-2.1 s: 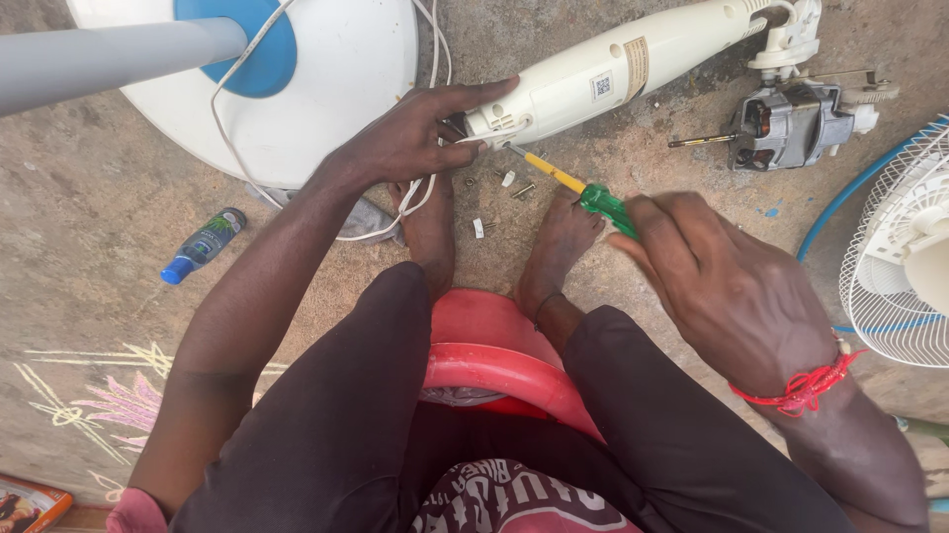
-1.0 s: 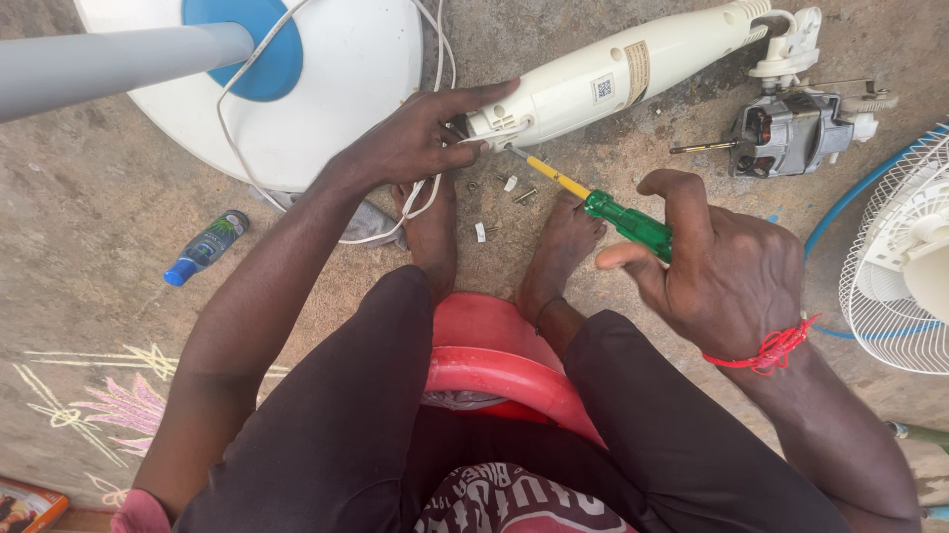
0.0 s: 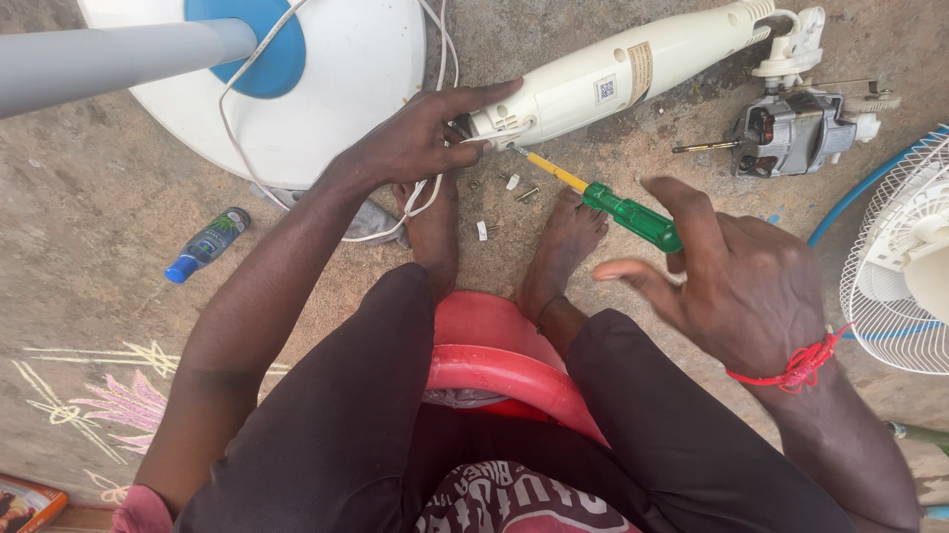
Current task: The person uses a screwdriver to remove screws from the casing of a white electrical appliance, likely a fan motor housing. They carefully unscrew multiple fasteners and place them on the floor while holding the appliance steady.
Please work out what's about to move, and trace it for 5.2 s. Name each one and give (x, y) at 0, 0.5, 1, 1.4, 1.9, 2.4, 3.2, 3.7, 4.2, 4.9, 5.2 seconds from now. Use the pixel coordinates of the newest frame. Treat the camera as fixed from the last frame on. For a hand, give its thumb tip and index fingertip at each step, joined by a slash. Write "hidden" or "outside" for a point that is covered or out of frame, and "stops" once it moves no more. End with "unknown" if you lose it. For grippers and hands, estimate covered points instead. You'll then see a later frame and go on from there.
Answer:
green and yellow screwdriver: (589, 191) (589, 191) (584, 197) (580, 184) (578, 177) (566, 179) (554, 185) (561, 192) (544, 194) (550, 186) (550, 202)
left hand: (486, 150)/(516, 81) (485, 149)/(514, 80) (484, 147)/(514, 77) (475, 139)/(506, 68) (471, 137)/(505, 70) (484, 151)/(507, 78) (486, 153)/(506, 80) (490, 144)/(513, 73) (526, 136)/(532, 72) (526, 105)/(532, 71) (526, 110)/(529, 72)
right hand: (614, 264)/(666, 202) (618, 266)/(666, 183) (605, 253)/(647, 211) (608, 237)/(641, 195) (607, 225)/(636, 197) (587, 219)/(598, 175) (599, 229)/(585, 188) (566, 221)/(608, 215) (579, 238)/(572, 212) (590, 224)/(590, 195) (564, 230)/(581, 201)

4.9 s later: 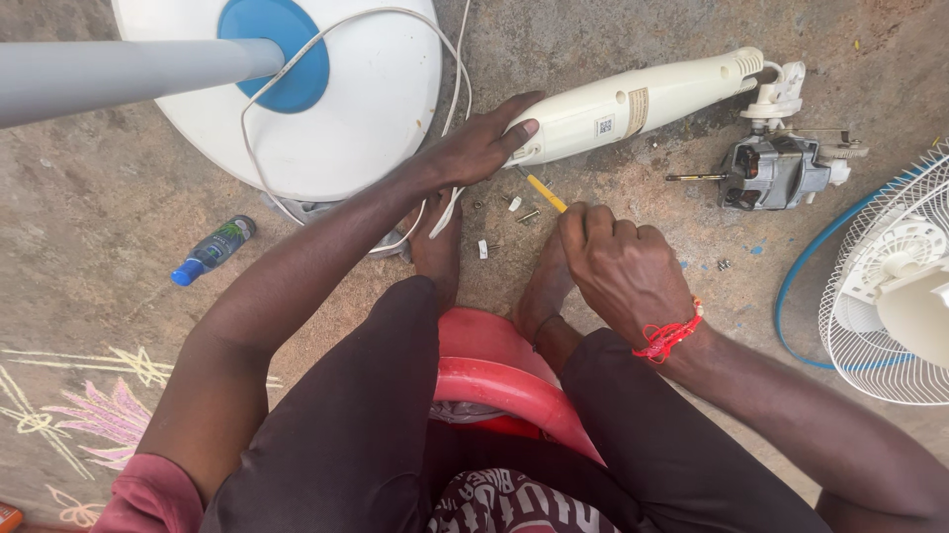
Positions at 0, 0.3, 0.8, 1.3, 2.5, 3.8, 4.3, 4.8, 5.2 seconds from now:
green and yellow screwdriver: (556, 201) (555, 216) (659, 201) (799, 184) (750, 203) (747, 192) (724, 198) (660, 210) (623, 224)
white fan control housing with cord: (618, 110) (616, 113) (601, 85) (583, 86) (590, 75) (648, 45) (615, 51) stops
left hand: (532, 127)/(537, 96) (532, 131)/(535, 97) (506, 90)/(500, 70) (540, 174)/(544, 147) (472, 100)/(466, 78) outside/(452, 18) (484, 129)/(469, 109) (504, 119)/(497, 106) (537, 139)/(540, 134)
right hand: (593, 238)/(593, 211) (568, 242)/(584, 216) (663, 229)/(686, 221) (787, 215)/(795, 212) (750, 229)/(757, 219) (745, 222)/(750, 214) (722, 224)/(733, 209) (661, 238)/(670, 217) (627, 251)/(638, 226)

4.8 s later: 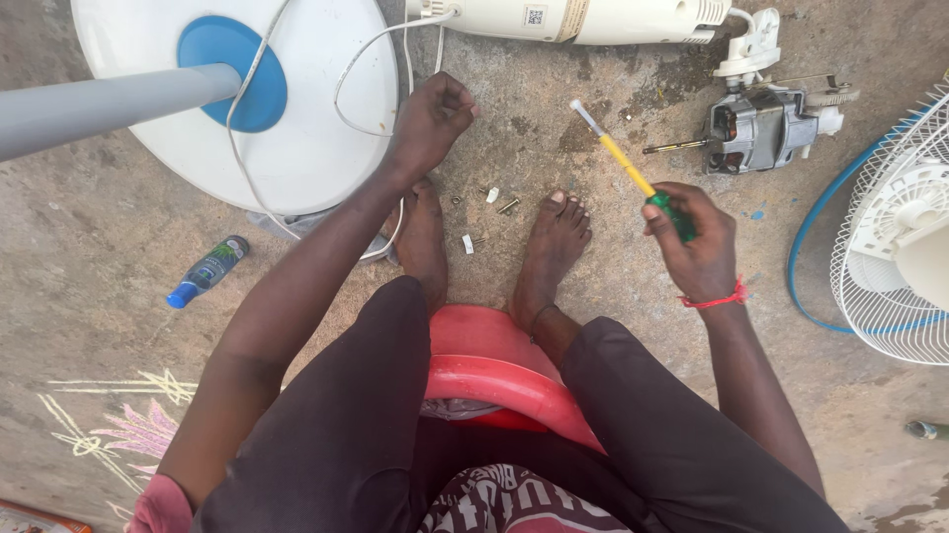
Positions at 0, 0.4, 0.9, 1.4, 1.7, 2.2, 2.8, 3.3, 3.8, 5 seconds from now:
green and yellow screwdriver: (641, 182) (601, 200) (600, 202) (603, 200) (603, 197) (600, 197) (598, 197) (595, 198) (590, 201) (627, 169)
small metal screw: hidden (517, 135) (511, 138) (513, 137) (515, 135) (511, 134) (510, 134) (506, 137) (506, 126) (554, 80)
left hand: (475, 110)/(467, 98) (504, 125)/(508, 120) (507, 124)/(511, 125) (505, 123)/(507, 127) (504, 124)/(507, 130) (501, 119)/(503, 130) (500, 117)/(503, 129) (502, 121)/(505, 131) (497, 115)/(501, 128) (485, 52)/outside
right hand: (644, 210)/(653, 188) (608, 227)/(617, 201) (606, 228)/(617, 202) (609, 228)/(619, 201) (608, 225)/(619, 198) (606, 225)/(617, 199) (605, 226)/(617, 197) (602, 222)/(615, 200) (594, 224)/(610, 201) (624, 194)/(645, 175)

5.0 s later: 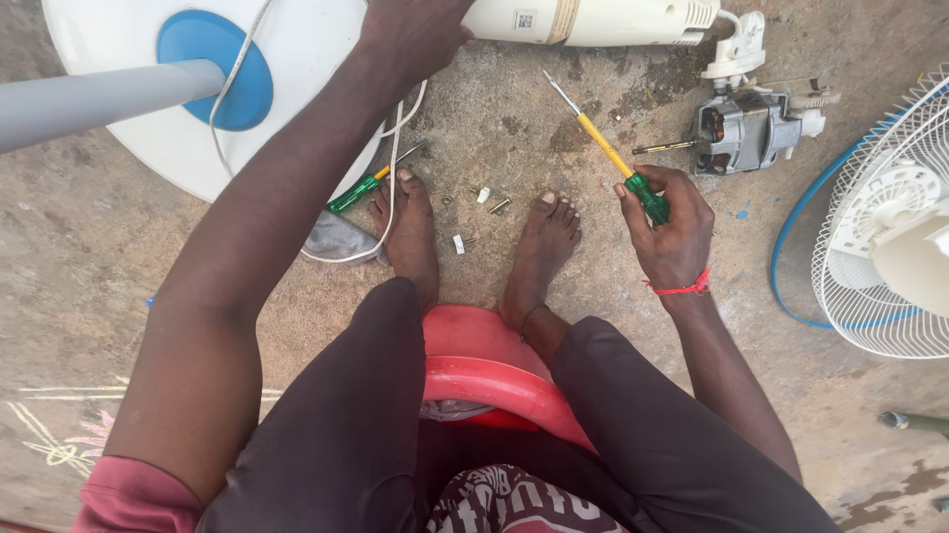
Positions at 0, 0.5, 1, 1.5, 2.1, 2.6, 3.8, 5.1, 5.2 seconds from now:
green and yellow screwdriver: (620, 164) (606, 182) (637, 159) (632, 173) (622, 171) (618, 177) (607, 182) stops
white fan control housing with cord: (555, 18) (554, 29) (554, 64) (556, 76) (570, 87) (569, 91) stops
small metal screw: (546, 74) (534, 119) (570, 80) (562, 94) hidden hidden hidden hidden hidden
left hand: (474, 45)/outside (483, 80)/outside (496, 130)/(505, 40) (502, 142)/(513, 52) (506, 159)/(526, 72) (508, 160)/(527, 79) (508, 156)/(498, 106) stops
right hand: (618, 189)/(638, 170) (610, 204)/(625, 186) (639, 187)/(658, 170) (634, 196)/(652, 181) (623, 193)/(640, 174) (619, 196)/(640, 185) (617, 195)/(621, 205) stops

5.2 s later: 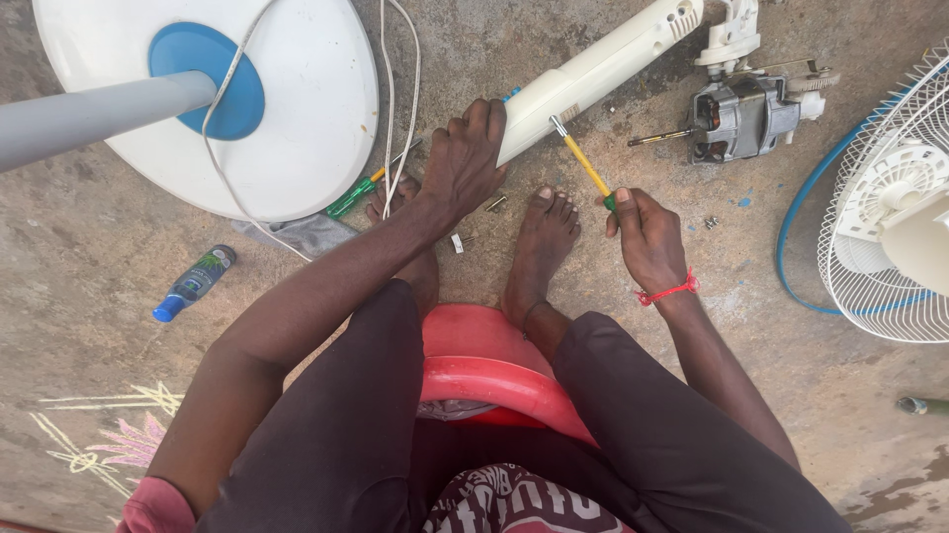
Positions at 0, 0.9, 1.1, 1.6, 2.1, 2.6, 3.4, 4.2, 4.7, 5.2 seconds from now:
right hand: (608, 195)/(606, 203) (601, 207)/(602, 211) (599, 201)/(611, 200) (593, 203)/(607, 199) (612, 186)/(590, 217) (602, 208)/(623, 178) (597, 204)/(617, 198) (603, 195)/(620, 197) (564, 224)/(613, 187) (587, 207)/(604, 194)

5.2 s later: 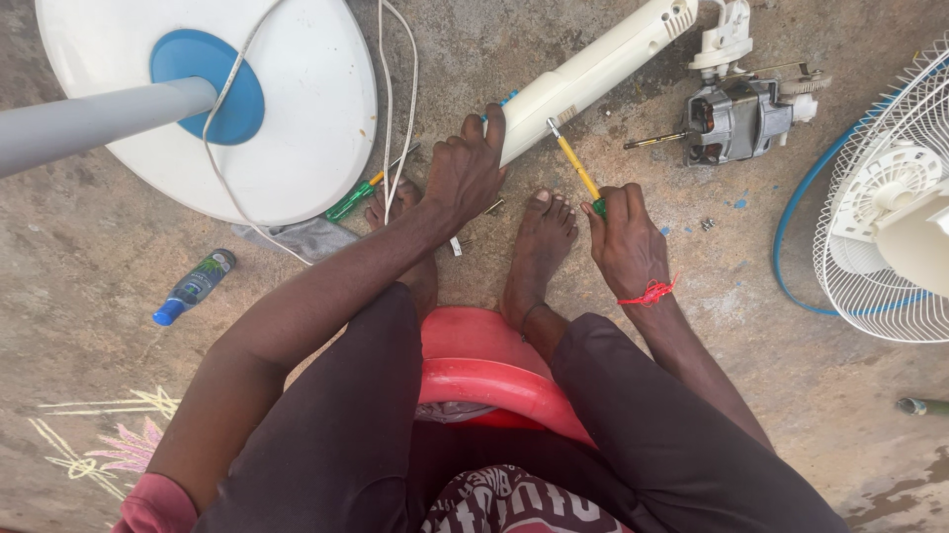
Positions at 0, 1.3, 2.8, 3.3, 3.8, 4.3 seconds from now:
right hand: (586, 209)/(602, 195) (571, 210)/(591, 184) (586, 200)/(601, 191) (592, 191)/(598, 186) (588, 194)/(585, 197) (589, 192)/(581, 192)

